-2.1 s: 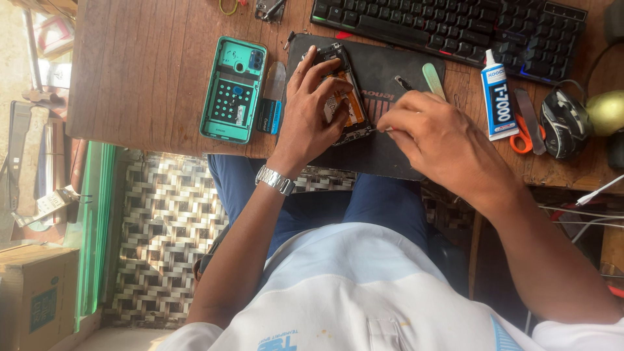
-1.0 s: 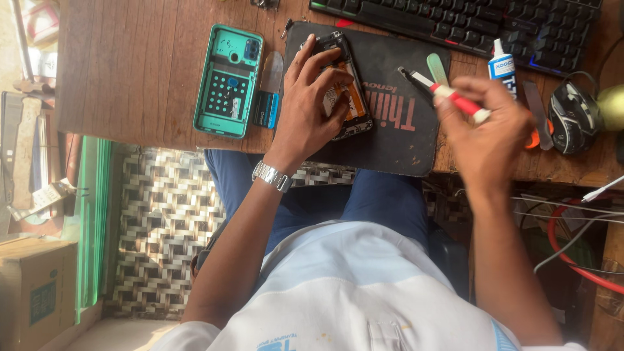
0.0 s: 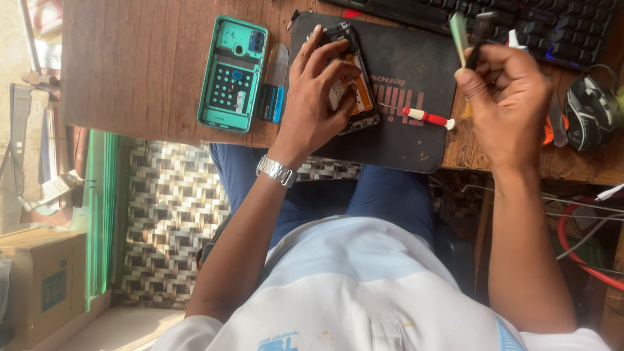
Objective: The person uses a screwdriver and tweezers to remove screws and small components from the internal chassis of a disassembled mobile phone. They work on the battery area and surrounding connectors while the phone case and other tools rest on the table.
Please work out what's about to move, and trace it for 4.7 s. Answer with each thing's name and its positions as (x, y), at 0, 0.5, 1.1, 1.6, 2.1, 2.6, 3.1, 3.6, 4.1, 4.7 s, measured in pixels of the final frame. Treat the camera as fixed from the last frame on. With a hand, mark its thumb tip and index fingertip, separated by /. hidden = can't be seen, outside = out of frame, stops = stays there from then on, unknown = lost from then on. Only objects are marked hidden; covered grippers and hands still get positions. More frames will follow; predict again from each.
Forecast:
red and white screwdriver: (419, 115) (419, 115) (419, 115) (419, 115) (419, 115) (473, 114) (468, 105) stops
black tweezers: (476, 51) (521, 68) (461, 124) (479, 77) (520, 106) (508, 134) (545, 143) (446, 145) (449, 126) (424, 125)
small green-handled brush: (461, 54) (449, 63) (449, 63) (462, 63) (485, 95) (487, 105) stops
right hand: (451, 68)/(465, 52) (496, 59)/(507, 60) (430, 123)/(437, 105) (459, 80)/(468, 63) (483, 109)/(501, 97) (470, 124)/(483, 127) (557, 115)/(520, 110) (423, 138)/(427, 128) (420, 120)/(430, 116) (402, 121)/(409, 119)

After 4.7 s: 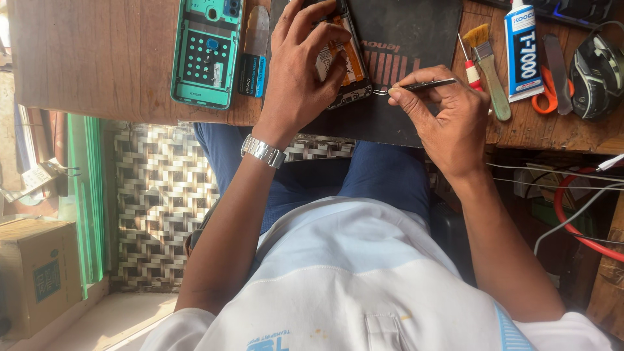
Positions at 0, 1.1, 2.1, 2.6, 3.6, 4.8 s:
black tweezers: (419, 86) (401, 79) (392, 77) (411, 78) (168, 48) (424, 49)
opened phone chassis with orange battery: (341, 54) (339, 57) (338, 57) (337, 55) (326, 30) (339, 47)
left hand: (346, 54)/(346, 36) (344, 55)/(346, 36) (342, 54)/(346, 35) (343, 53)/(346, 34) (357, 73)/(324, 11) (358, 60)/(358, 16)
right hand: (395, 89)/(403, 86) (385, 86)/(392, 81) (379, 84)/(388, 80) (393, 75)/(404, 67) (150, 67)/(152, 43) (444, 69)/(456, 39)

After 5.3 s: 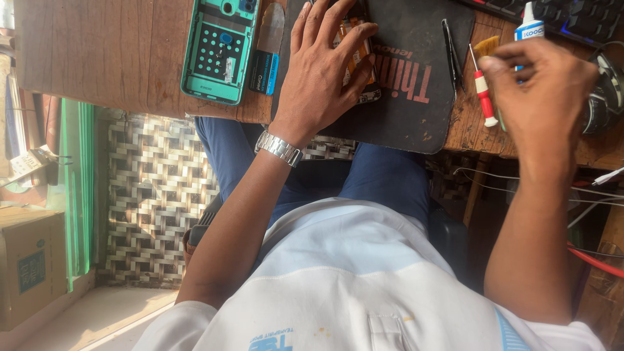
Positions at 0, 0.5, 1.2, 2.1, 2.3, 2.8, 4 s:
red and white screwdriver: (482, 86) (490, 77) (455, 92) (434, 105) (435, 101) (430, 99) (398, 101)
opened phone chassis with orange battery: (355, 55) (353, 53) (356, 61) (369, 63) stops
left hand: (375, 62)/(378, 22) (360, 49)/outside (369, 51)/outside (380, 121)/(368, 16) (383, 121)/(367, 12) (384, 117)/(365, 10) (387, 119)/(366, 10)
right hand: (489, 64)/(496, 57) (491, 93)/(506, 97) (442, 91)/(465, 81) (418, 103)/(442, 99) (420, 99)/(445, 94) (417, 97)/(439, 93) (412, 101)/(411, 99)

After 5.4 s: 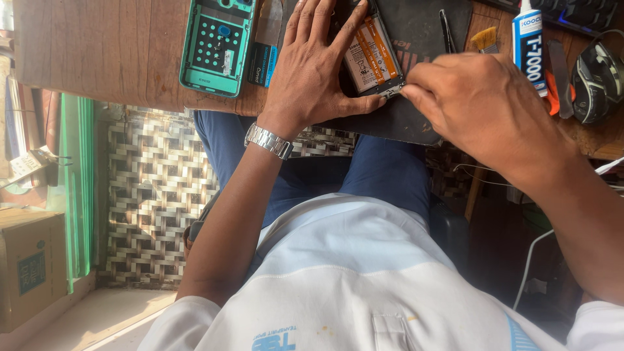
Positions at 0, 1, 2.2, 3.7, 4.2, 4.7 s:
red and white screwdriver: (406, 88) (409, 91) (407, 86) (408, 86) (411, 92) (430, 91)
right hand: (403, 95)/(416, 85) (404, 100)/(407, 80) (407, 99)/(415, 88) (407, 94)/(419, 81) (417, 102)/(412, 89) (423, 100)/(420, 86)

